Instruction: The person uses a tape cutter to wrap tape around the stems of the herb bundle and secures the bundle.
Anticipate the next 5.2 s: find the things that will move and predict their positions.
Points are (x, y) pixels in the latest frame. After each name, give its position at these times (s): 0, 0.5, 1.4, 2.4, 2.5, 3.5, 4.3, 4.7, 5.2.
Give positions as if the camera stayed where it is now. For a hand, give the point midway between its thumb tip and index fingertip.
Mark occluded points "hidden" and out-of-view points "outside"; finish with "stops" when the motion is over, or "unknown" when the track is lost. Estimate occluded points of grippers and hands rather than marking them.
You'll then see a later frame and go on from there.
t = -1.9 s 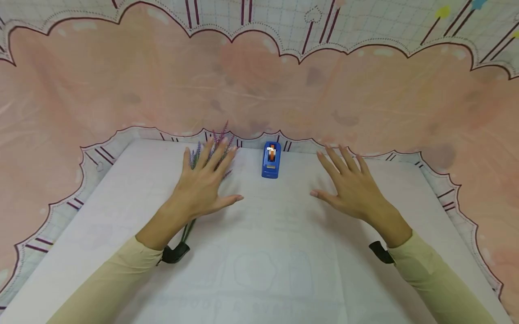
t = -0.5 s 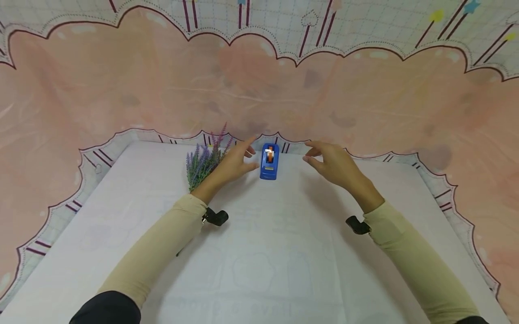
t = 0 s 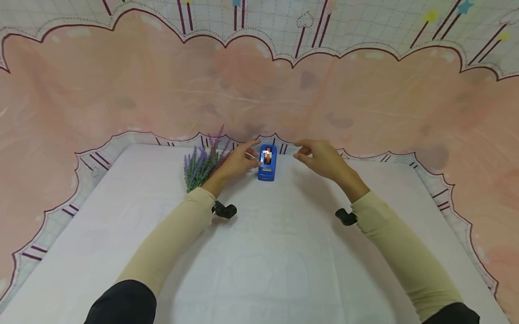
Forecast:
right hand: (288, 151) (275, 151) (260, 150) (262, 147) (263, 147) (265, 143) (264, 149) (263, 152) (262, 155)

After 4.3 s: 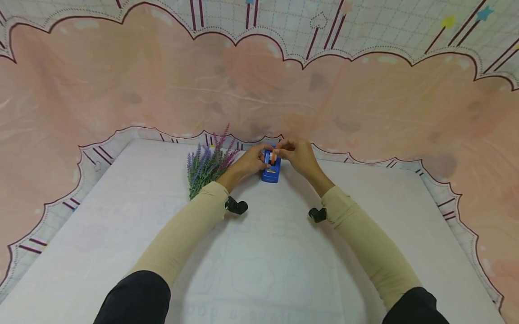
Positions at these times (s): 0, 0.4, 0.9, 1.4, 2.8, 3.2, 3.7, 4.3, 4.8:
right hand: (270, 150) (269, 153) (267, 156) (269, 158) (267, 178) (267, 181) (265, 185) (263, 189) (265, 192)

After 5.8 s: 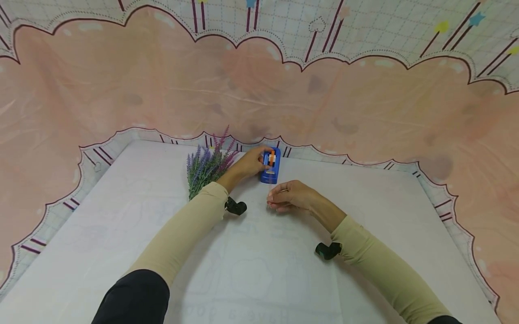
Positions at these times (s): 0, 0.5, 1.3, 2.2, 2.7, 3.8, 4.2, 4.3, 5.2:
left hand: (266, 158) (265, 158) (265, 158) (266, 158) (265, 158) (207, 181) (194, 195) (193, 199) (188, 203)

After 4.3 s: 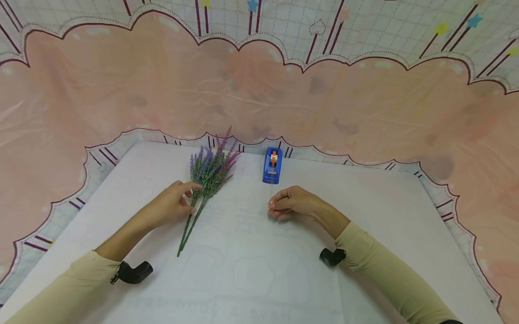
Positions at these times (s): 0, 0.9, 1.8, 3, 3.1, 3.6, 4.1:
artificial lavender bundle: (208, 182) (208, 184) (232, 172) (308, 179) (308, 177) (308, 181) (310, 184)
left hand: (196, 199) (191, 202) (210, 215) (267, 191) (267, 191) (265, 196) (266, 195)

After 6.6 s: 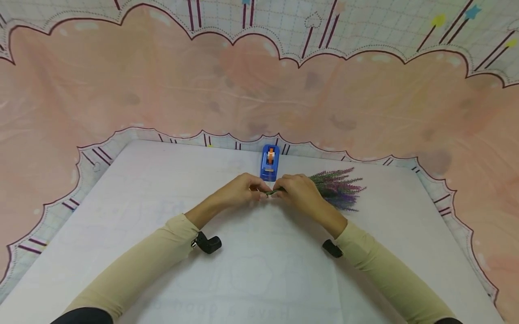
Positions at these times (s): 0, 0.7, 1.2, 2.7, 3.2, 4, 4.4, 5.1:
artificial lavender bundle: (316, 189) (322, 193) (322, 189) (318, 188) (319, 189) (320, 184) (318, 182) (315, 178)
left hand: (262, 194) (260, 193) (259, 190) (257, 182) (255, 185) (256, 182) stops
right hand: (267, 194) (268, 194) (269, 191) (269, 185) (268, 186) (267, 180) stops

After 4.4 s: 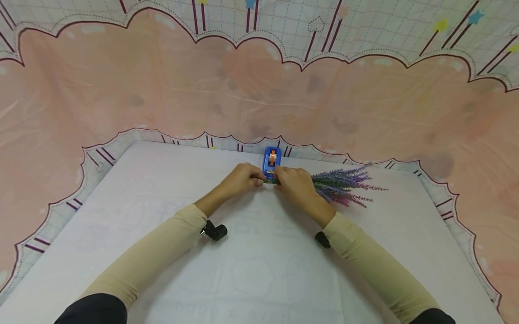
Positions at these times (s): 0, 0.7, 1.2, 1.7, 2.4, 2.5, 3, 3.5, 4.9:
right hand: (270, 183) (271, 182) (270, 176) (268, 176) (269, 177) (269, 177) (269, 178) (272, 187) (272, 194)

